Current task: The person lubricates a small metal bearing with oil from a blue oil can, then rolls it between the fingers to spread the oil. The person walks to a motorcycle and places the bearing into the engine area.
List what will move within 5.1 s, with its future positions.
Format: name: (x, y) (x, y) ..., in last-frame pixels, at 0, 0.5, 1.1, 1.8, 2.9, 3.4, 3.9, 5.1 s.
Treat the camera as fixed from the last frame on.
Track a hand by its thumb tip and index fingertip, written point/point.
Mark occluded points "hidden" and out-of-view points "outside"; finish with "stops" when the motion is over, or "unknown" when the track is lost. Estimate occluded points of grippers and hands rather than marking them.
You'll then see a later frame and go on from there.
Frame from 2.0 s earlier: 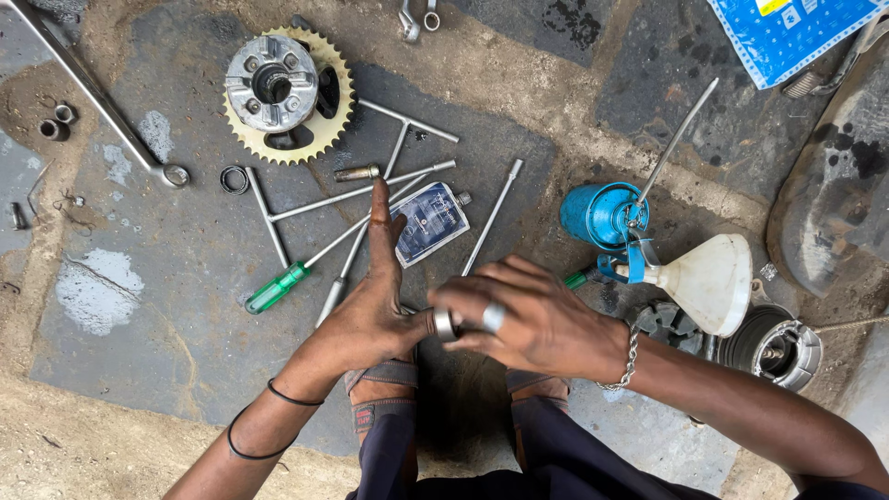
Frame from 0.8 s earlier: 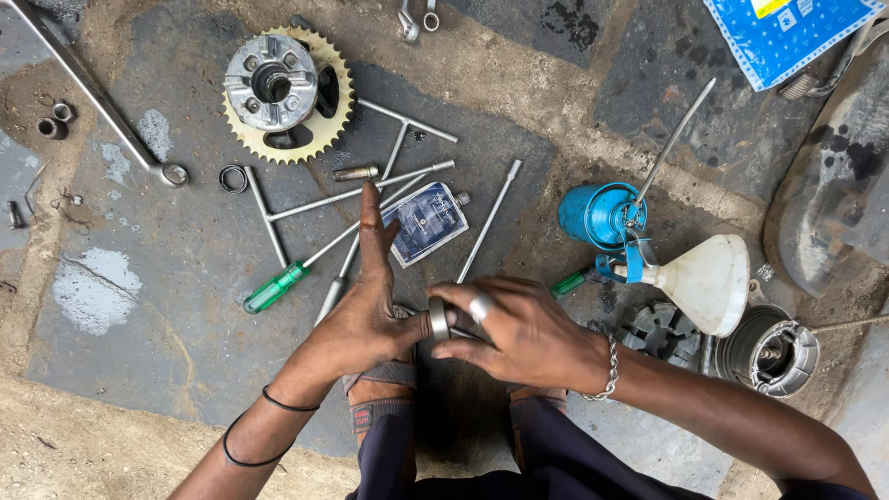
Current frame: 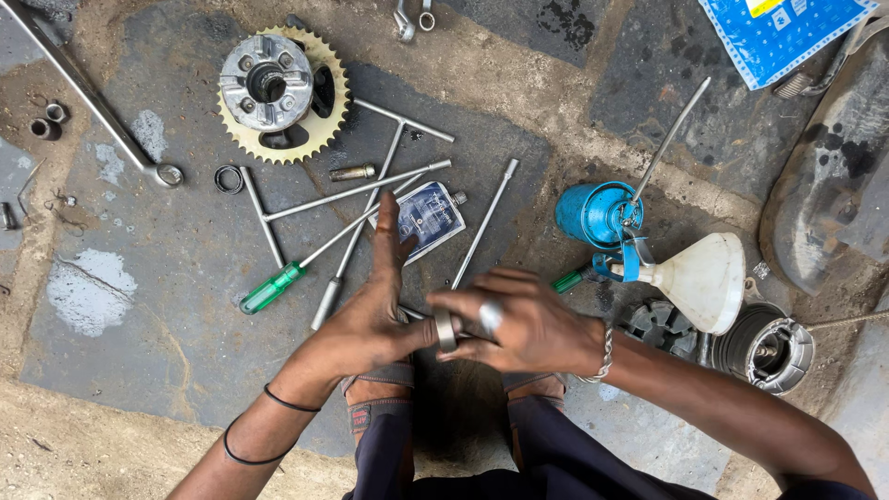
small metal ring bearing: (444, 329) (440, 335) (451, 313) (444, 364) (443, 373) (439, 355) (436, 353) (446, 352)
left hand: (446, 328)/(374, 190) (441, 333)/(387, 196) (448, 313)/(380, 220) (440, 385)/(453, 286) (443, 377)/(425, 264) (445, 361)/(414, 246) (450, 357)/(407, 245) (445, 348)/(419, 235)
right hand: (443, 348)/(436, 308) (446, 361)/(428, 305) (449, 336)/(456, 323) (471, 396)/(432, 406) (457, 351)/(472, 356) (451, 374)/(437, 337) (464, 318)/(475, 371) (457, 379)/(437, 321)

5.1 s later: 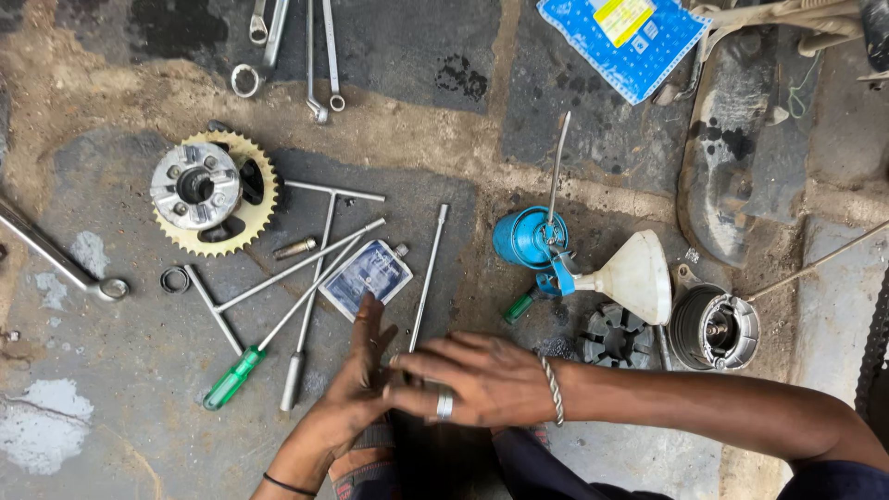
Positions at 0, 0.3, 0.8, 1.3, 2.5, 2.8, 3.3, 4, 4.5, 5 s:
small metal ring bearing: (416, 401) (418, 400) (412, 391) (422, 396) (417, 373) (420, 368) (428, 386) (415, 387) (419, 380) (419, 377)
left hand: (413, 397)/(371, 293) (427, 399)/(381, 296) (423, 393)/(382, 291) (429, 396)/(377, 294) (424, 372)/(355, 267) (421, 368)/(356, 265) (431, 389)/(384, 280) (422, 391)/(369, 278) (424, 379)/(358, 268) (422, 396)/(390, 292)
right hand: (427, 426)/(396, 373) (431, 417)/(406, 350) (429, 423)/(407, 365) (410, 404)/(423, 372) (414, 390)/(407, 343) (417, 395)/(408, 350) (427, 376)/(431, 374) (437, 437)/(435, 380) (422, 360)/(434, 379) (439, 394)/(409, 381)

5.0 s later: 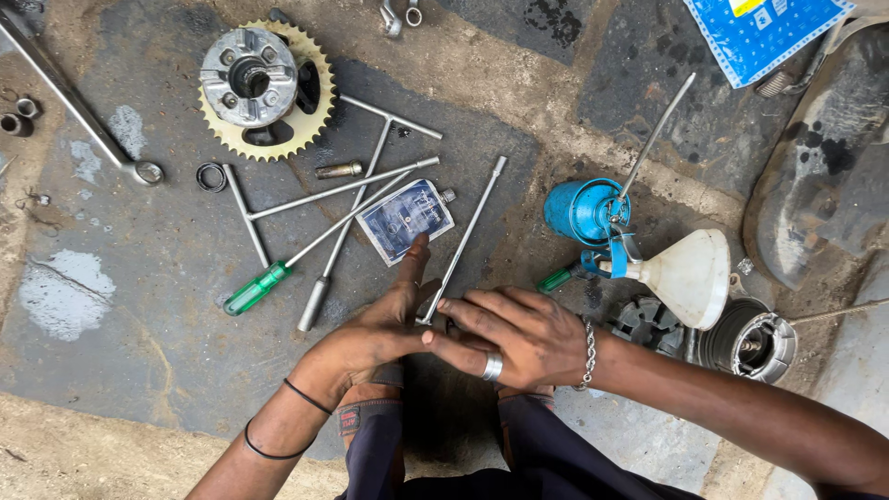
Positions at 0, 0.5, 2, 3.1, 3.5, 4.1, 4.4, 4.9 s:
small metal ring bearing: (445, 329) (444, 326) (449, 346) (448, 376) (459, 387) (474, 342) (460, 337) (464, 328)
left hand: (445, 348)/(428, 237) (454, 332)/(401, 209) (452, 362)/(416, 256) (443, 373)/(476, 352) (457, 375)/(413, 262) (465, 327)/(408, 252) (456, 327)/(384, 211) (461, 330)/(405, 216)
right hand: (465, 350)/(439, 330) (463, 301)/(459, 335) (458, 354)/(448, 340) (463, 388)/(430, 393) (464, 387)/(434, 358) (491, 305)/(473, 340) (470, 355)/(453, 308) (497, 269)/(462, 336)

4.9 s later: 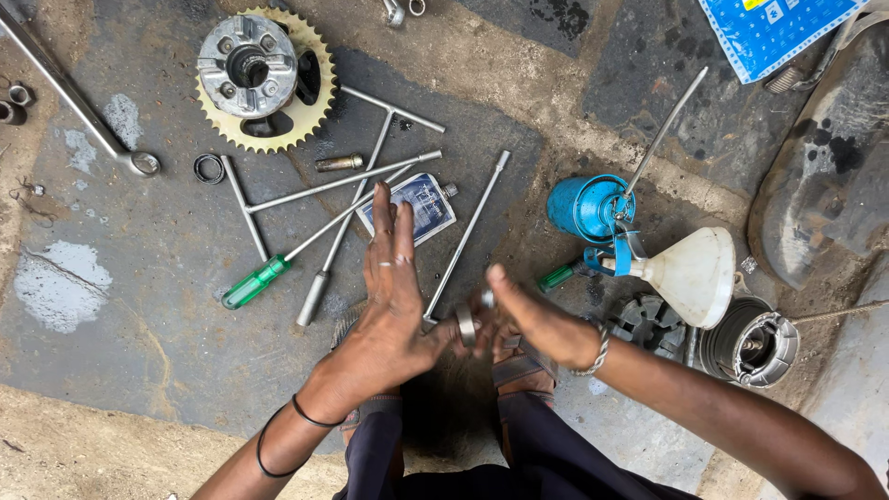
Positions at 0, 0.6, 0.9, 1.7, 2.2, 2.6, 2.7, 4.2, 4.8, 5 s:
small metal ring bearing: (465, 325) (408, 297) (404, 295) (409, 297) (404, 293) (378, 241) (367, 213) hidden hidden hidden
left hand: (462, 326)/(407, 210) (404, 303)/(355, 222) (401, 295)/(342, 214) (392, 306)/(327, 219) (391, 296)/(323, 212) (367, 238)/(292, 146) (364, 213)/(280, 112) unknown
right hand: (500, 265)/(463, 332) (540, 232)/(462, 273) (533, 246)/(468, 287) (511, 275)/(458, 312) (502, 288)/(456, 320) (793, 413)/(744, 336) (734, 388)/(711, 325) unknown

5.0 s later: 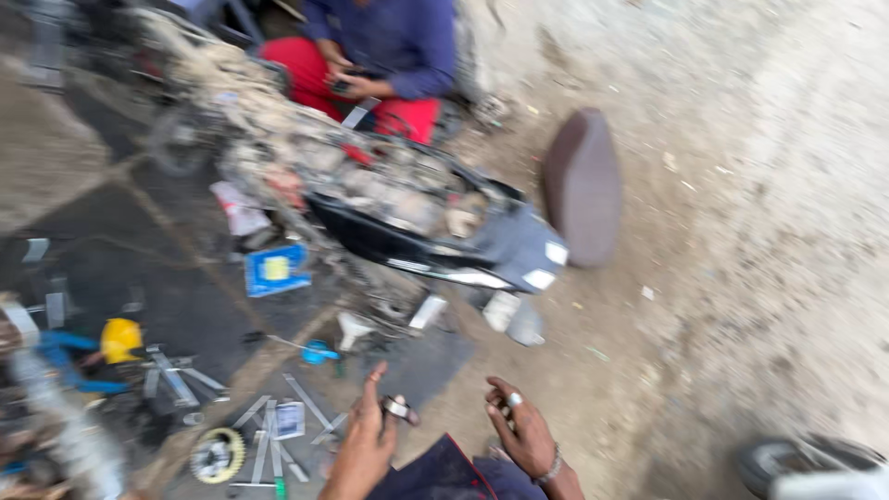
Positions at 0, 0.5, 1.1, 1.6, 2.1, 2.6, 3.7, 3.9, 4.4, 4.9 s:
small metal ring bearing: (396, 407) (571, 376) (672, 296) (734, 286) (768, 306) (695, 391) (365, 422) (273, 439) (161, 369) outside
left hand: (399, 411)/(382, 367) (566, 373)/(552, 332) (665, 298)/(646, 263) (705, 308)/(651, 280) (764, 315)/(733, 303) (700, 389)/(635, 424) (361, 427)/(276, 452) (286, 439)/(203, 454) (163, 373)/(116, 355) outside
right hand: (491, 410)/(491, 380) (648, 375)/(647, 352) (705, 317)/(693, 310) (793, 274)/(763, 248) (759, 313)/(755, 323) (695, 378)/(693, 384) (344, 409)/(378, 413) (284, 445)/(270, 441) (172, 367)/(127, 368) outside/(27, 205)

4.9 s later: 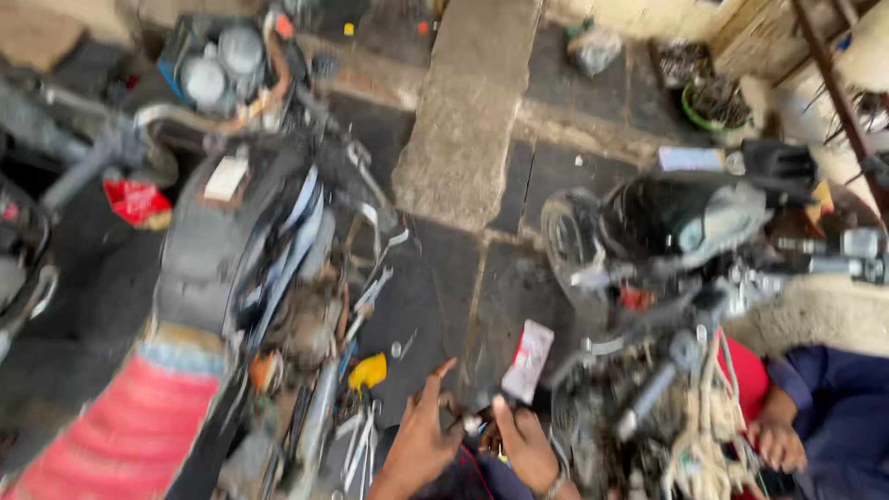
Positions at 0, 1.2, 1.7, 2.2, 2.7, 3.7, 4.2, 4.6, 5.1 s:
small metal ring bearing: (471, 424) (480, 52) outside outside outside (90, 24) (49, 93) (7, 114) (2, 212)
left hand: (457, 428)/(451, 366) (474, 61)/(464, 28) outside outside outside (94, 30)/(81, 43) (70, 93)/(49, 124) (26, 120)/(18, 153) (19, 210)/(20, 245)
right hand: (495, 402)/(480, 427) (504, 57)/(505, 83) outside outside outside (52, 31)/(70, 49) (21, 97)/(45, 113) (5, 177)/(35, 184) (45, 255)/(48, 263)

